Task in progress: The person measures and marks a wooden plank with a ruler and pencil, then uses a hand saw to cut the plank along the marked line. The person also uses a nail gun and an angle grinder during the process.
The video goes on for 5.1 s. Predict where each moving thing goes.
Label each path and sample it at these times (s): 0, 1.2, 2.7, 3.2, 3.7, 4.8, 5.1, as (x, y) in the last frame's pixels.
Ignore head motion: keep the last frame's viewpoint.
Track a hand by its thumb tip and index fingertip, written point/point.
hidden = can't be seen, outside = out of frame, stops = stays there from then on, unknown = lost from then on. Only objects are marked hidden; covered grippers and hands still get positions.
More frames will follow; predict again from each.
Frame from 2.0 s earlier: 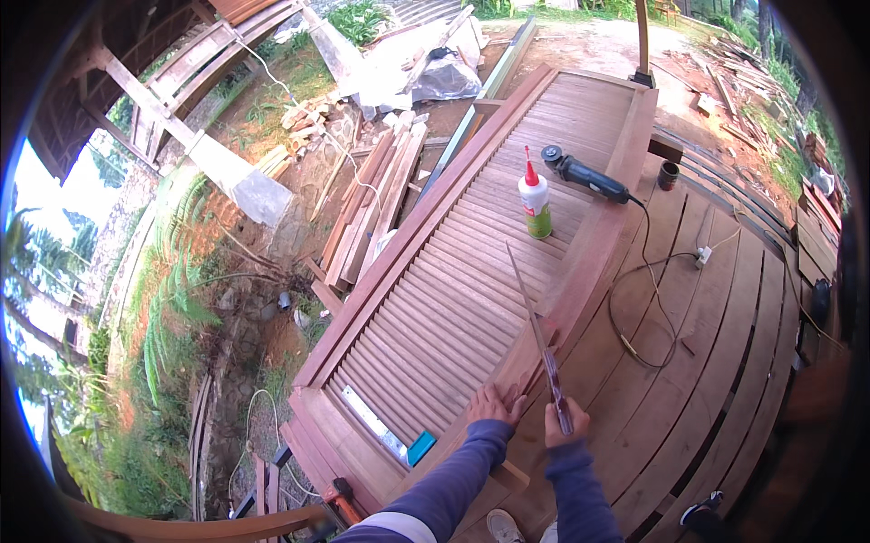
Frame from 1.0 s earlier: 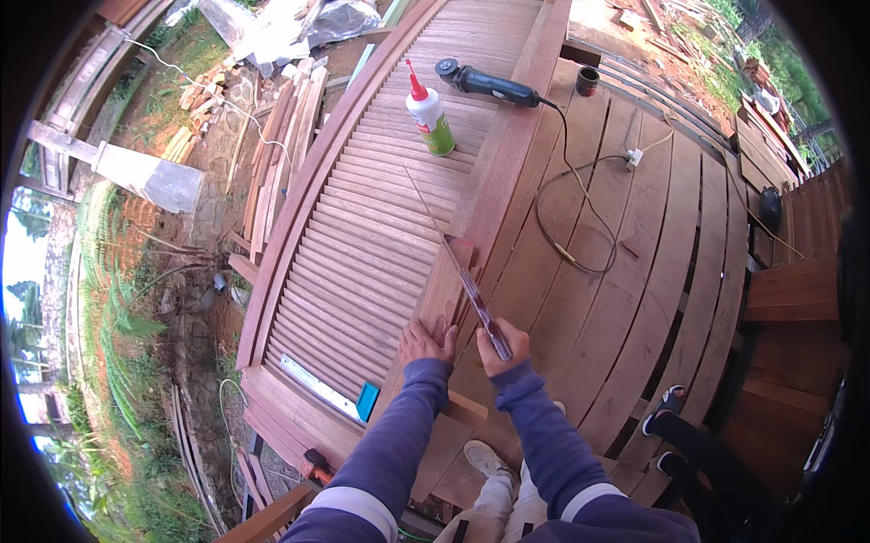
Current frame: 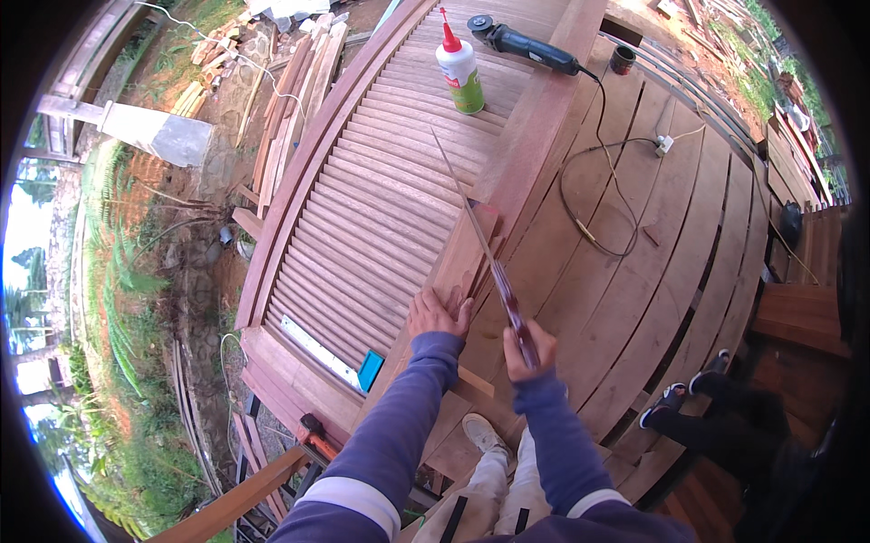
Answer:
hand saw with dark red handle: (487, 250) (503, 296) (499, 268) (486, 254) (485, 260) (523, 333) (492, 240)
left hand: (467, 301)/(432, 293) (463, 303)/(426, 293) (471, 303)/(435, 289) (464, 294)/(424, 282) (461, 285)/(422, 276) (471, 295)/(433, 287) (473, 292)/(434, 282)
right hand: (510, 334)/(519, 345) (525, 381)/(529, 383) (527, 364)/(530, 368) (521, 349)/(526, 358) (511, 343)/(520, 353) (539, 422)/(542, 426) (517, 337)/(520, 340)

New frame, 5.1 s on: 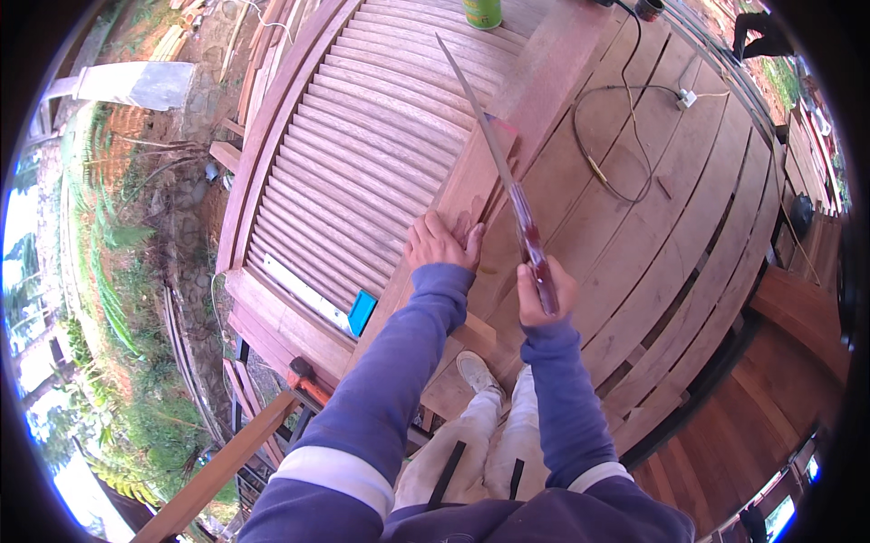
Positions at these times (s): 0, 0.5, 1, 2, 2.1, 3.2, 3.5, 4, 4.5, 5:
hand saw with dark red handle: (504, 171) (501, 186) (519, 232) (534, 268) (506, 175) (491, 188) (477, 191) (487, 199) (523, 272) (516, 255)
wooden plank with dark stain: (451, 214) (446, 218) (448, 218) (450, 217) (456, 218) (416, 193) (400, 193) (397, 203) (447, 215) (446, 213)
left hand: (477, 228)/(433, 215) (476, 232)/(432, 221) (476, 230)/(432, 219) (474, 234)/(431, 224) (482, 231)/(438, 219) (434, 212)/(391, 205) (430, 209)/(380, 196) (416, 207)/(389, 192) (470, 227)/(426, 216) (467, 227)/(421, 212)
right hand: (528, 284)/(531, 288) (524, 288)/(530, 292) (539, 329)/(540, 332) (544, 364)/(545, 356) (530, 274)/(534, 280) (480, 276)/(492, 272) (470, 273)/(481, 268) (470, 289)/(482, 276) (539, 360)/(542, 357) (537, 354)/(540, 345)

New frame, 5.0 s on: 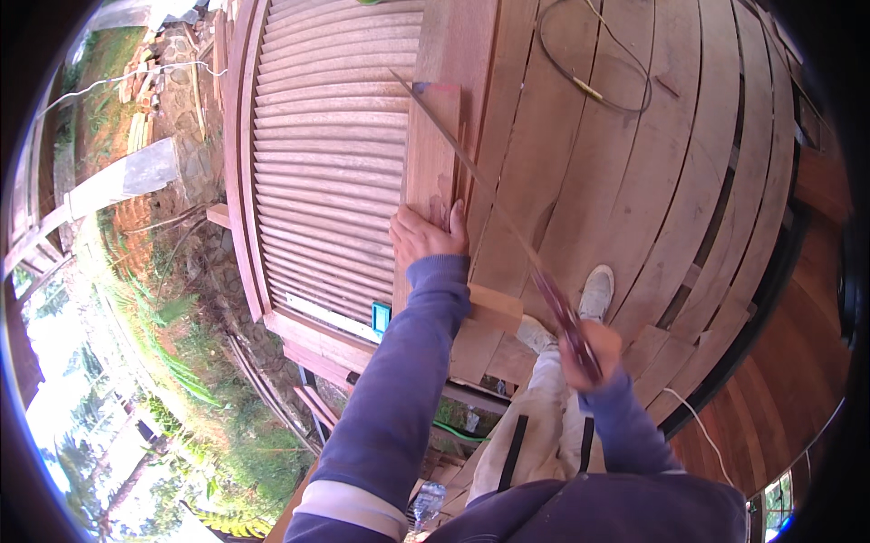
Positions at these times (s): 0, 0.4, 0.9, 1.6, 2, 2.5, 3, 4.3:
hand saw with dark red handle: (508, 224) (531, 251) (548, 228) (476, 129) (531, 171) (479, 131) (474, 138) (677, 294)
wooden plank with dark stain: (430, 197) (433, 199) (439, 190) (434, 189) (442, 193) (434, 188) (431, 186) (437, 214)
left hand: (457, 203)/(405, 205) (458, 205)/(407, 209) (472, 198)/(421, 200) (470, 190)/(424, 200) (466, 186)/(421, 193) (470, 192)/(422, 201) (466, 197)/(417, 202) (465, 215)/(419, 202)
right hand: (559, 328)/(559, 319) (572, 349)/(569, 338) (580, 336)/(579, 328) (517, 202)/(522, 207) (520, 199)/(521, 194) (527, 226)/(534, 231) (536, 256)/(545, 260) (683, 314)/(686, 315)

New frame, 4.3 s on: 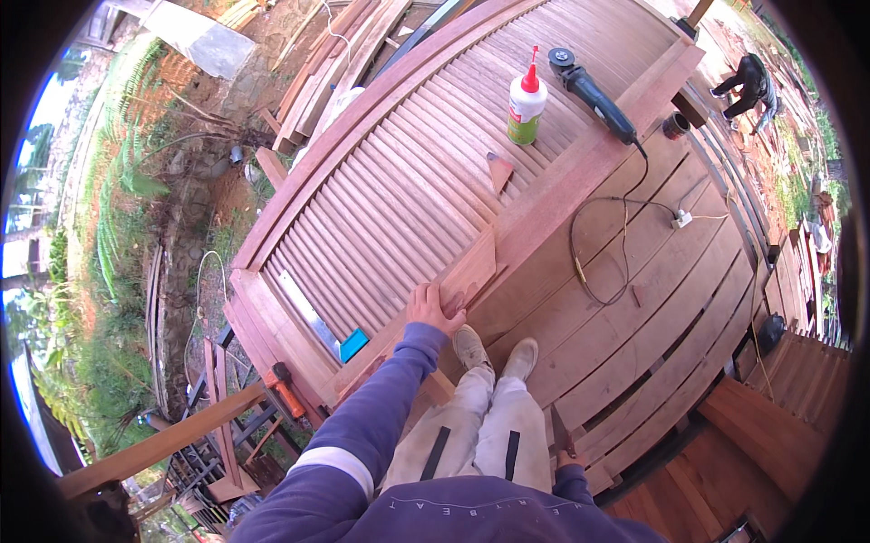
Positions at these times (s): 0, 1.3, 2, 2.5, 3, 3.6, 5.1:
hand saw with dark red handle: (561, 434) (591, 366) (584, 378) (586, 371) (544, 396) (514, 347) (467, 363)
wooden plank with dark stain: (442, 299) (422, 336) (409, 334) (398, 280) (395, 246) (410, 226) (410, 227)
left hand: (459, 310)/(435, 283) (353, 378)/(362, 375) (432, 345)/(422, 309) (401, 294)/(428, 270) (386, 252)/(423, 242) (434, 259)/(451, 231) (460, 232)/(447, 226)
right hand: (561, 449)/(562, 452) (603, 398)/(605, 394) (593, 407)/(595, 404) (589, 414)/(590, 411) (536, 446)/(537, 450) (493, 436)/(496, 437) (457, 449)/(465, 450)

